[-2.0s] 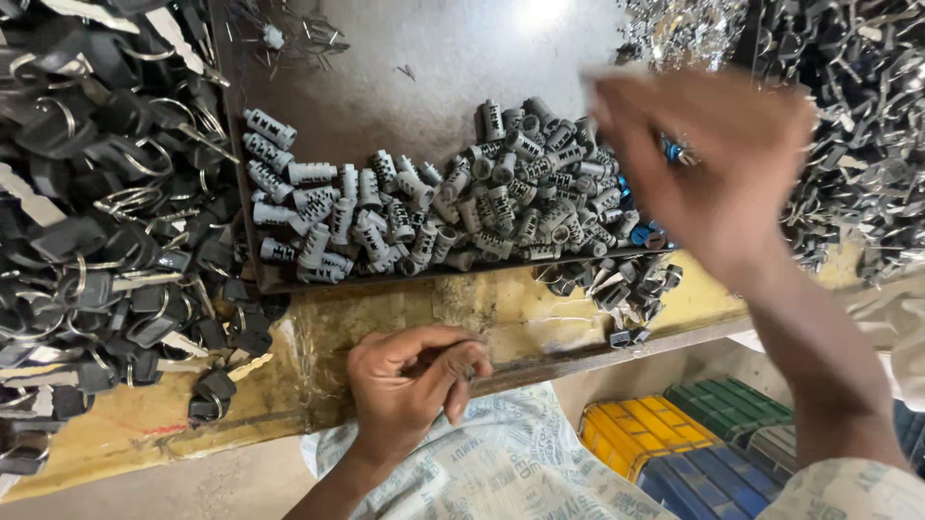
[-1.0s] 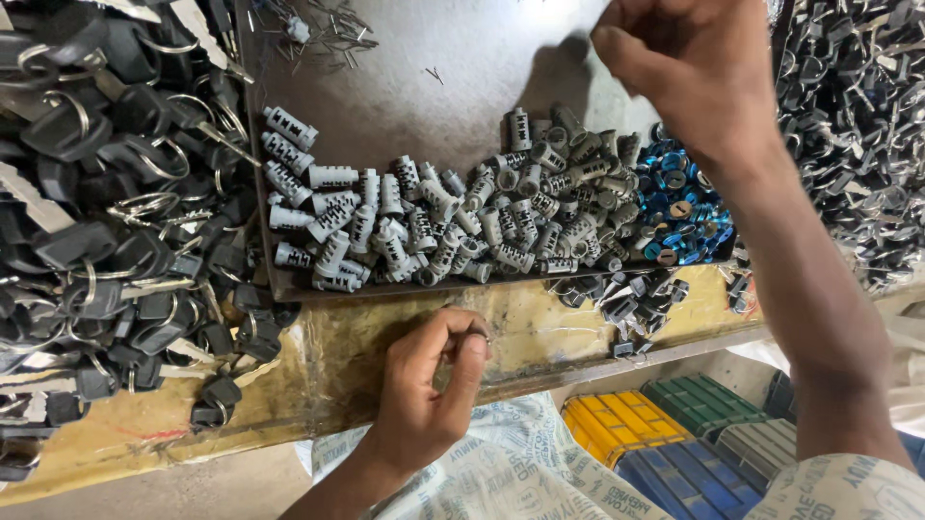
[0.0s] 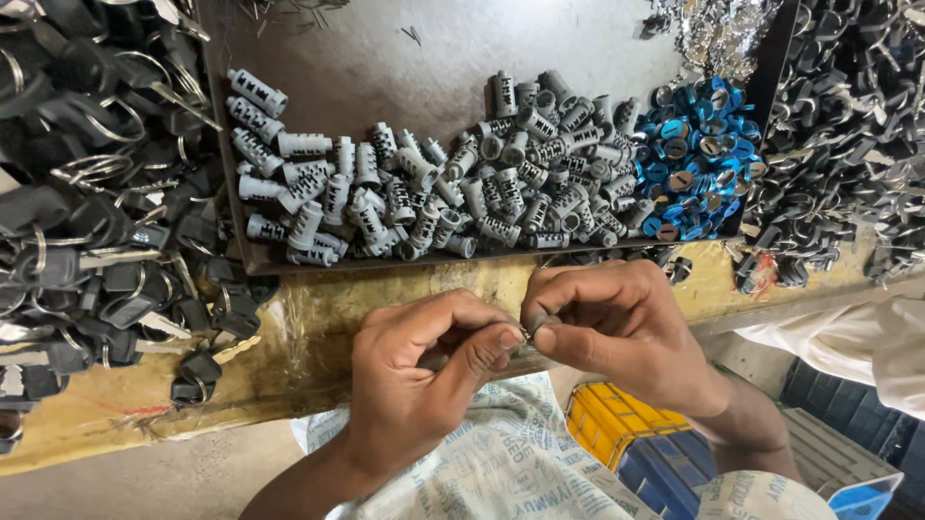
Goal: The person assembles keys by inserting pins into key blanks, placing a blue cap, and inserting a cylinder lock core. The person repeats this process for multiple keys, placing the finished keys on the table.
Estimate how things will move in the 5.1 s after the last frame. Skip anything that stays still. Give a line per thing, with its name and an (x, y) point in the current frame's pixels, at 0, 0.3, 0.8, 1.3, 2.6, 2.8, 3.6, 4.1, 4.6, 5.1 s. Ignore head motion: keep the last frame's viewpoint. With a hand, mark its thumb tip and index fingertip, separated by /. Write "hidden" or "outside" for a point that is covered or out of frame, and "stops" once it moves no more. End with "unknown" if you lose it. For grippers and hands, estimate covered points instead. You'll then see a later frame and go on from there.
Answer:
grey lock cylinder core: (257, 92) (257, 92) (257, 92) (257, 92) (257, 92) (257, 92) (282, 66) (407, 233) (490, 345) (485, 341)
small metal lock shutter: (523, 334) (526, 329) (493, 308) (434, 299) (493, 347) (476, 341) (416, 295) (399, 308) (469, 335) hidden
left hand: (519, 332)/(509, 336) (517, 330)/(512, 334) (486, 320)/(480, 315) (436, 306)/(440, 305) (477, 350)/(494, 345) (466, 343)/(483, 335) (416, 307)/(427, 305) (399, 322)/(421, 321) (458, 347)/(467, 365) (466, 340)/(455, 346)
right hand: (542, 339)/(537, 341) (542, 331)/(539, 334) (519, 323)/(512, 308) (445, 28)/(436, 21) (507, 347)/(523, 349) (500, 345)/(511, 338) (254, 88)/(244, 50) (458, 206)/(451, 182) (497, 346)/(495, 313) (503, 345)/(496, 315)

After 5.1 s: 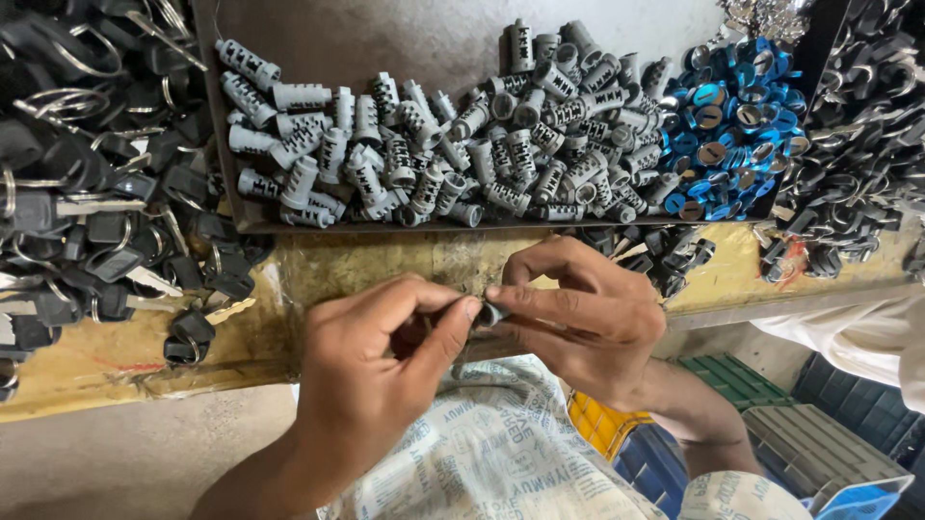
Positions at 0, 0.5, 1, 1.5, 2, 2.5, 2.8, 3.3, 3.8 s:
grey lock cylinder core: (487, 315) (496, 318) (451, 286) (454, 287) (456, 286) (499, 345) (498, 371) (472, 329) (481, 340)
blue lock cap: hidden hidden hidden outside (626, 18) (514, 341) (501, 336) (482, 326) (492, 338)
left hand: (467, 312)/(455, 317) (512, 351)/(486, 315) (438, 285)/(445, 273) (450, 282)/(453, 270) (455, 284)/(456, 271) (501, 353)/(495, 343) (505, 369)/(501, 326) (490, 329)/(488, 310) (494, 342)/(504, 326)
right hand: (506, 320)/(500, 288) (489, 322)/(509, 292) (748, 73)/(744, 85) (687, 2)/(653, 3) (647, 29)/(640, 44) (515, 345)/(530, 322) (501, 410)/(516, 356) (594, 294)/(583, 273) (637, 294)/(632, 251)

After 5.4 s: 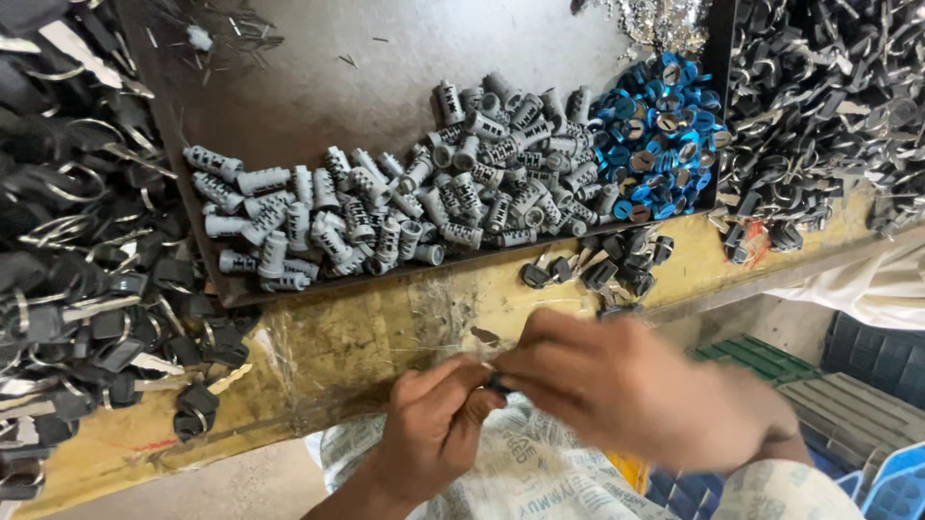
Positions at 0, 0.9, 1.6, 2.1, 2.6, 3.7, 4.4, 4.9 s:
small metal lock shutter: hidden hidden (482, 317) (464, 329) (480, 336) (444, 323) (426, 310) (459, 327)
left hand: (488, 386)/(489, 387) (428, 331)/(450, 346) (477, 324)/(481, 318) (457, 332)/(466, 330) (469, 336)/(463, 327) (449, 331)/(458, 333) (423, 318)/(438, 321) (447, 333)/(465, 319)
right hand: (527, 381)/(508, 363) (609, 81)/(582, 83) (515, 87)/(509, 100) (482, 31)/(483, 46) (493, 333)/(500, 313) (445, 15)/(393, 28) (422, 151)/(412, 137) (470, 327)/(489, 320)

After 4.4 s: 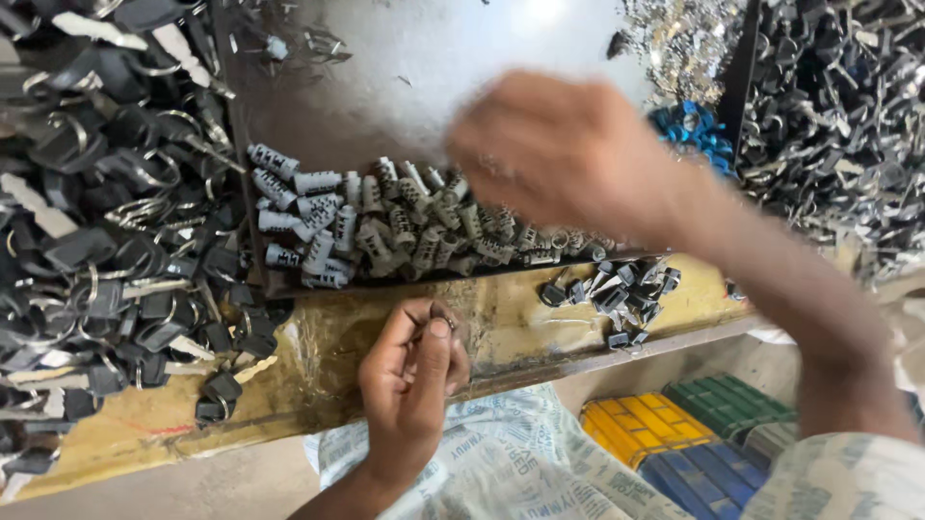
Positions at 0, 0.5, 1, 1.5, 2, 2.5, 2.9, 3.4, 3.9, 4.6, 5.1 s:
grey lock cylinder core: (537, 117) (537, 117) (537, 117) (537, 117) (537, 117) (537, 117) (537, 117) (532, 106) (537, 273) (494, 360) (486, 351)
small metal lock shutter: (445, 321) (479, 339) (479, 344) (485, 343) (487, 343) (490, 330) (499, 349) (464, 349) (461, 340) (478, 355) hidden
left hand: (442, 328)/(455, 332) (465, 344)/(483, 332) (461, 348)/(480, 340) (470, 349)/(485, 336) (473, 350)/(491, 348) (479, 332)/(485, 321) (500, 359)/(515, 357) (457, 359)/(470, 351) (452, 349)/(478, 351) (468, 360)/(469, 365) (474, 350)/(460, 350)
right hand: (464, 172)/(459, 158) (491, 339)/(513, 333) (484, 342)/(504, 337) (495, 346)/(518, 342) (496, 348)/(515, 345) (512, 336)/(513, 307) (517, 362)/(513, 338) (540, 101)/(556, 86) (540, 258)/(539, 244) (506, 361)/(498, 332) (495, 367)/(495, 333)

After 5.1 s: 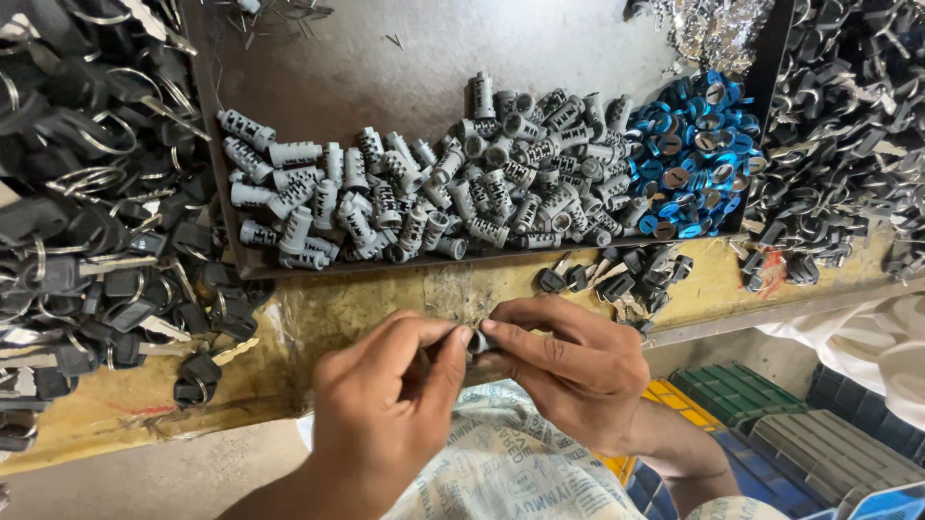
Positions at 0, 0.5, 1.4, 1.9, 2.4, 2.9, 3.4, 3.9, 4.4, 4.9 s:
grey lock cylinder core: (478, 339) (472, 331) (449, 315) (444, 313) (443, 311) (443, 308) (488, 352) (499, 384) (488, 373) (476, 369)
blue lock cap: hidden hidden hidden (575, 13) outside (524, 175) (498, 348) (497, 359) (496, 370) (482, 367)
black-headed keys on a ring: (561, 277) (561, 277) (561, 277) (561, 277) (561, 277) (561, 277) (561, 277) (561, 277) (555, 278) (541, 362)
left hand: (468, 337)/(453, 336) (470, 322)/(472, 312) (448, 315)/(444, 303) (446, 315)/(441, 300) (446, 312)/(442, 300) (442, 308)/(437, 296) (484, 355)/(486, 344) (519, 398)/(524, 386) (493, 377)/(508, 372) (494, 373)/(492, 346)
right hand: (491, 354)/(490, 319) (545, 281)/(563, 273) (667, 119)/(674, 110) (608, 25)/(612, 17) outside outside (506, 362)/(512, 337) (492, 402)/(512, 384) (552, 296)/(569, 260) (571, 350)/(548, 352)

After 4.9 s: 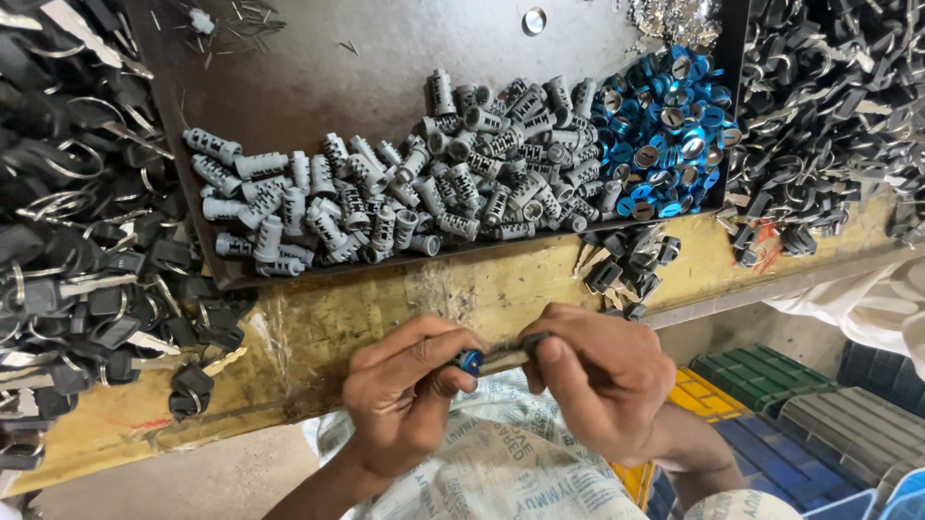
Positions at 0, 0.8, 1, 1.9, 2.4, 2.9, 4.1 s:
grey lock cylinder core: (461, 363) (446, 352) (450, 331) (460, 310) (466, 298) hidden (454, 298)
blue lock cap: (470, 361) (457, 353) (459, 330) (480, 321) (478, 299) hidden (483, 298)
black-headed keys on a ring: (523, 351) (486, 351) (479, 338) (501, 308) (492, 284) (486, 274) (486, 274)
left hand: (480, 366)/(478, 339) (441, 354)/(448, 328) (455, 338)/(457, 326) (476, 329)/(472, 306) (481, 317)/(463, 288) (508, 330)/(502, 290) (415, 317)/(419, 309)
right hand: (556, 337)/(535, 341) (502, 340)/(498, 340) (492, 328)/(488, 327) (498, 310)/(504, 289) (642, 39)/(645, 34) (555, 247)/(542, 244) outside

